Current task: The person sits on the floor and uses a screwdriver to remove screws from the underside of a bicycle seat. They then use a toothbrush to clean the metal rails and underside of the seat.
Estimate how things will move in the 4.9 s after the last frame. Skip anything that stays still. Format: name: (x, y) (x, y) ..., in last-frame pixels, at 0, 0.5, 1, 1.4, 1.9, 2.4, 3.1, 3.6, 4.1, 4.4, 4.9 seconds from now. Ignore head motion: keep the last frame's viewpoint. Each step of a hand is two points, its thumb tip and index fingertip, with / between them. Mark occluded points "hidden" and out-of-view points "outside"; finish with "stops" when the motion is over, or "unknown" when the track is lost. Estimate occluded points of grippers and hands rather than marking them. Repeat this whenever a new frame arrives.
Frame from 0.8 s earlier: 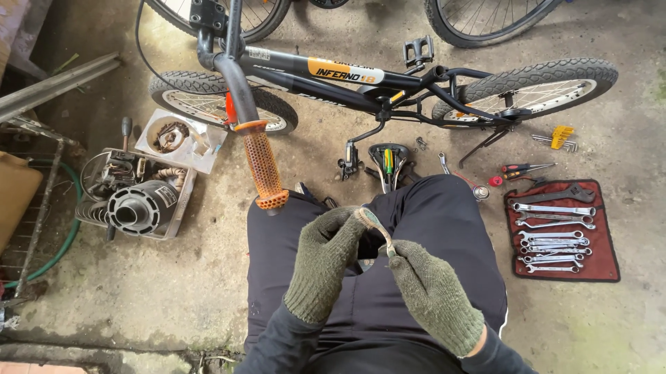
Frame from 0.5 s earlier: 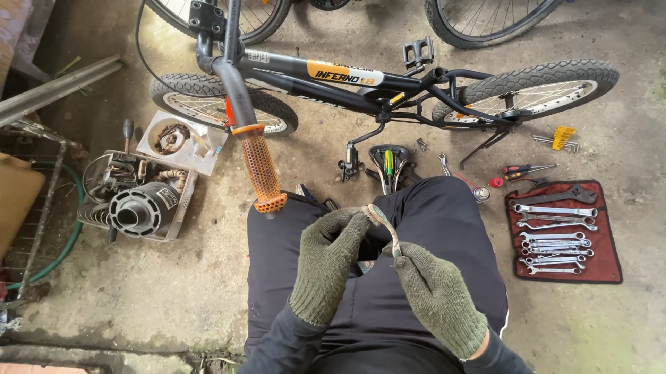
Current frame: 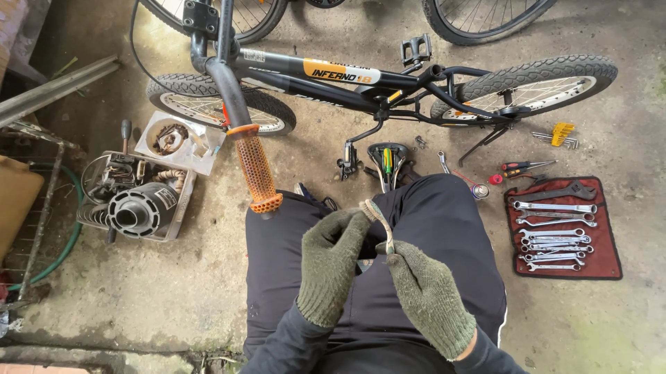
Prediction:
old toothbrush: (386, 228) (386, 228) (383, 229) (384, 228) (389, 225) (394, 221) (425, 192) (436, 186) (441, 189) stops
left hand: (364, 220)/(371, 215) (357, 218)/(365, 211) (356, 218)/(366, 214) (364, 218)/(372, 218) (365, 216)/(374, 213) (375, 216)/(384, 215) (412, 173)/(416, 174) (424, 159)/(427, 162) (430, 164)/(429, 164) (433, 165)/(433, 163) (436, 170)/(436, 165)
right hand: (391, 263)/(383, 250) (390, 264)/(385, 248) (389, 263)/(386, 247) (393, 263)/(386, 248) (395, 262)/(390, 246) (401, 259)/(396, 245) (425, 224)/(420, 214) (433, 212)/(423, 207) (440, 216)/(434, 208) stops

